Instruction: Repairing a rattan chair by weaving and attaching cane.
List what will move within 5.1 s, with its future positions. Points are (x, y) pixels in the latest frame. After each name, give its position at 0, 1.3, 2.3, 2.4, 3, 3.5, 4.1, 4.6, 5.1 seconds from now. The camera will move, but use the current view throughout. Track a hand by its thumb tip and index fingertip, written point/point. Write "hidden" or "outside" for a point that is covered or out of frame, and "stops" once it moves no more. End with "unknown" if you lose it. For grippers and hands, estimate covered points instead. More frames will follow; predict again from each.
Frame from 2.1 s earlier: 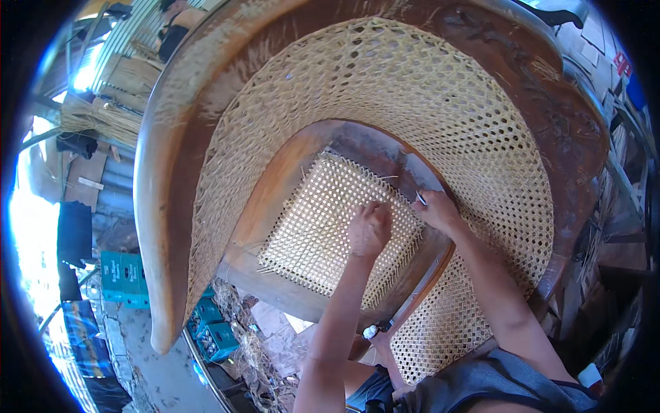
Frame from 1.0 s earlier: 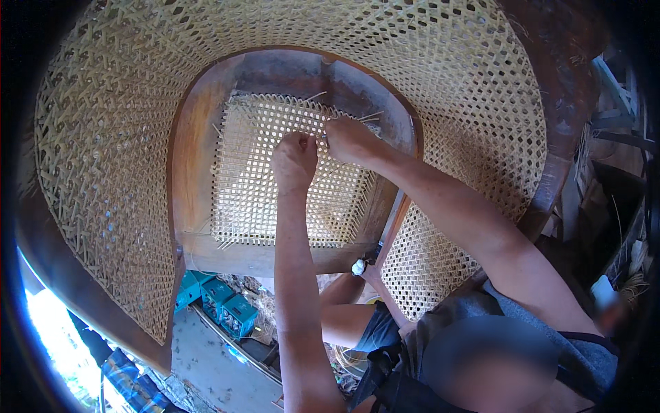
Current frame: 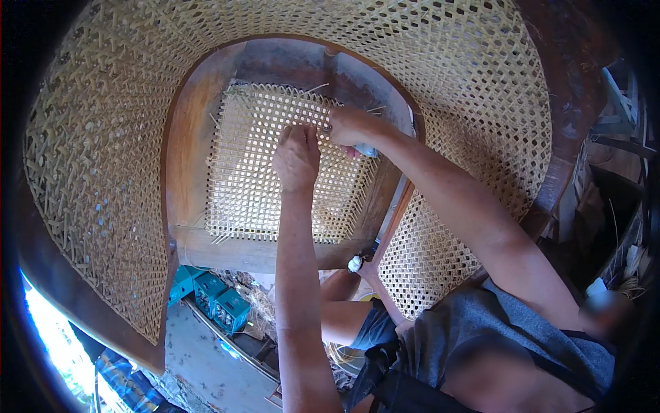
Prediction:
small metal weaving tool: (361, 149) hidden hidden hidden hidden (344, 125) (354, 117) (363, 110) (355, 116)
thin cane strand: (321, 128) (353, 109) (336, 126) (342, 122) (341, 123) (340, 123) (336, 119) (353, 113) (348, 115)
left hand: (312, 128)/(308, 132) (344, 111)/(336, 108) (327, 130)/(327, 127) (328, 130)/(328, 128) (352, 109)/(351, 109) (333, 122)/(330, 122) (328, 121)/(325, 121) (332, 125)/(330, 121) (337, 118)/(336, 123)
right hand: (340, 136)/(340, 144) (365, 112)/(373, 119) (341, 126)/(353, 128) (352, 119)/(364, 120) (367, 98)/(384, 105) (352, 129)/(354, 128) (345, 128)/(350, 123) (362, 115)/(375, 115) (359, 120)/(364, 121)

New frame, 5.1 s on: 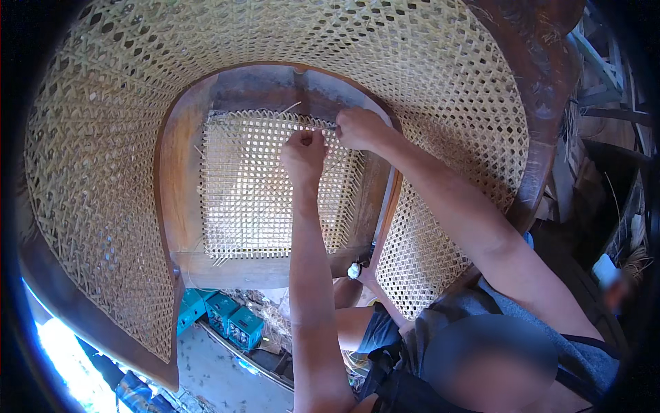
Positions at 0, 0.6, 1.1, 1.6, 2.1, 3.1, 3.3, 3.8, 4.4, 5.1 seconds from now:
small metal weaving tool: (334, 128) (327, 132) (342, 124) (333, 133) (332, 134) (370, 151) (370, 150) (379, 144) (344, 123) (364, 194)
left hand: (317, 132)/(317, 137) (315, 132)/(313, 137) (321, 134)/(317, 132) (321, 126)/(320, 130) (319, 128)/(317, 133) (320, 125)/(320, 128) (322, 125)/(321, 128) (326, 128)/(324, 128) (331, 129)/(327, 128) (343, 156)/(334, 147)
right hand: (338, 131)/(344, 132) (336, 134)/(340, 135) (345, 126)/(357, 129) (336, 139)/(344, 141) (334, 138)/(339, 143) (340, 135)/(345, 139) (335, 130)/(344, 139) (342, 119)/(357, 136) (337, 125)/(342, 117) (342, 111)/(353, 104)

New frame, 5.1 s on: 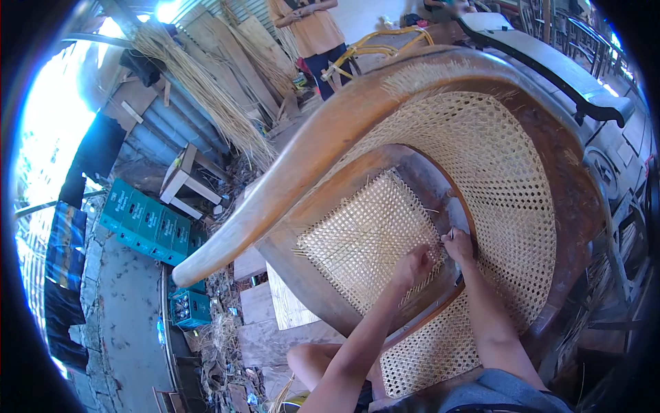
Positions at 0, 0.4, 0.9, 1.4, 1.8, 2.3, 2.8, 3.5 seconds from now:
small metal weaving tool: (430, 292) (419, 328) (388, 341) (351, 333) (313, 274) (289, 245) (300, 236) (301, 241)
yellow-handled cutters: hidden hidden hidden (521, 381) (452, 335) (376, 277) (330, 259) (369, 287)
left hand: (428, 262)/(426, 253) (433, 329)/(437, 325) (403, 350)/(413, 351) (367, 337)/(378, 337) (318, 274)/(323, 266) (292, 240)/(289, 233) (305, 227)/(301, 224) (304, 239)/(300, 240)
right hand: (443, 236)/(450, 237) (409, 303)/(415, 303) (473, 396)/(475, 382) (497, 402)/(492, 395) (426, 356)/(427, 343) (352, 278)/(360, 279) (320, 253)/(320, 254) (341, 284)/(355, 284)

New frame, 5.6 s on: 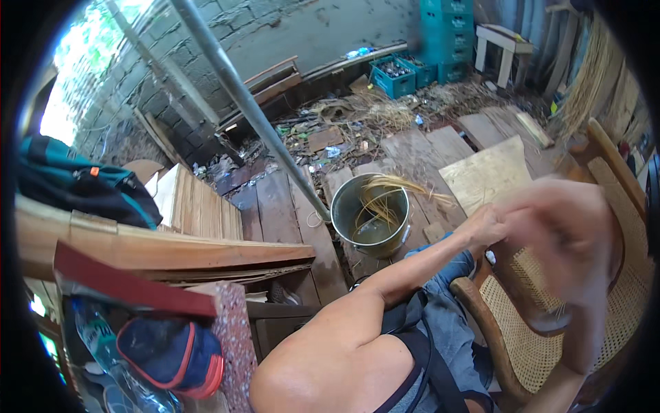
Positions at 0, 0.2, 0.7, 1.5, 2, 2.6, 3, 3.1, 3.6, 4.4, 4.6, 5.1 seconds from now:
small metal weaving tool: hidden (520, 221) (520, 199) (495, 196) (483, 195) (479, 196) (484, 187) (480, 185) (473, 184) (474, 184) (485, 195) (466, 164)
red and navy zippered case: (170, 356) (170, 356) (348, 324) (550, 197) (500, 217) (504, 216) (510, 207) (504, 202) (506, 196) (504, 192) (516, 199) (492, 175)
left hand: (509, 227)/(515, 231) (515, 233)/(522, 235) (524, 220)/(533, 220) (505, 169)/(527, 186) (470, 192)/(493, 220) (474, 196)/(490, 216) (486, 188)/(503, 206) (481, 185)/(498, 199) (478, 182)/(499, 191) (478, 184)/(498, 194) (495, 200)/(503, 212) (475, 163)/(492, 172)
right hand: (534, 234)/(533, 223) (266, 363)/(252, 348) outside/(118, 359) (548, 225)/(544, 221) (532, 180)/(524, 188) (528, 188)/(527, 186) (520, 206)/(519, 203) (499, 223)/(499, 219) (513, 205)/(508, 193) (503, 231)/(509, 227) (533, 191)/(534, 187) (502, 195)/(520, 151)

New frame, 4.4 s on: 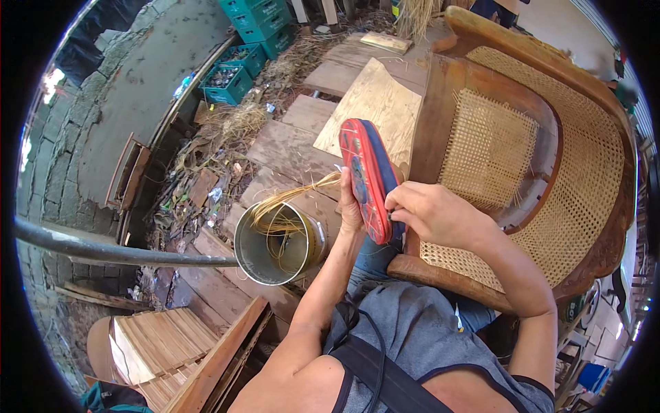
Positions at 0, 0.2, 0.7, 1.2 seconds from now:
small metal weaving tool: (339, 169) (358, 174) (306, 172) hidden
red and navy zippered case: (369, 181) (389, 193) (353, 176) hidden
left hand: (342, 168)/(375, 159) (371, 175)/(391, 176) (314, 169)/(344, 158) (341, 168)/(343, 149)
right hand: (397, 219)/(402, 210) (411, 145)/(409, 139) (365, 194)/(358, 124) unknown

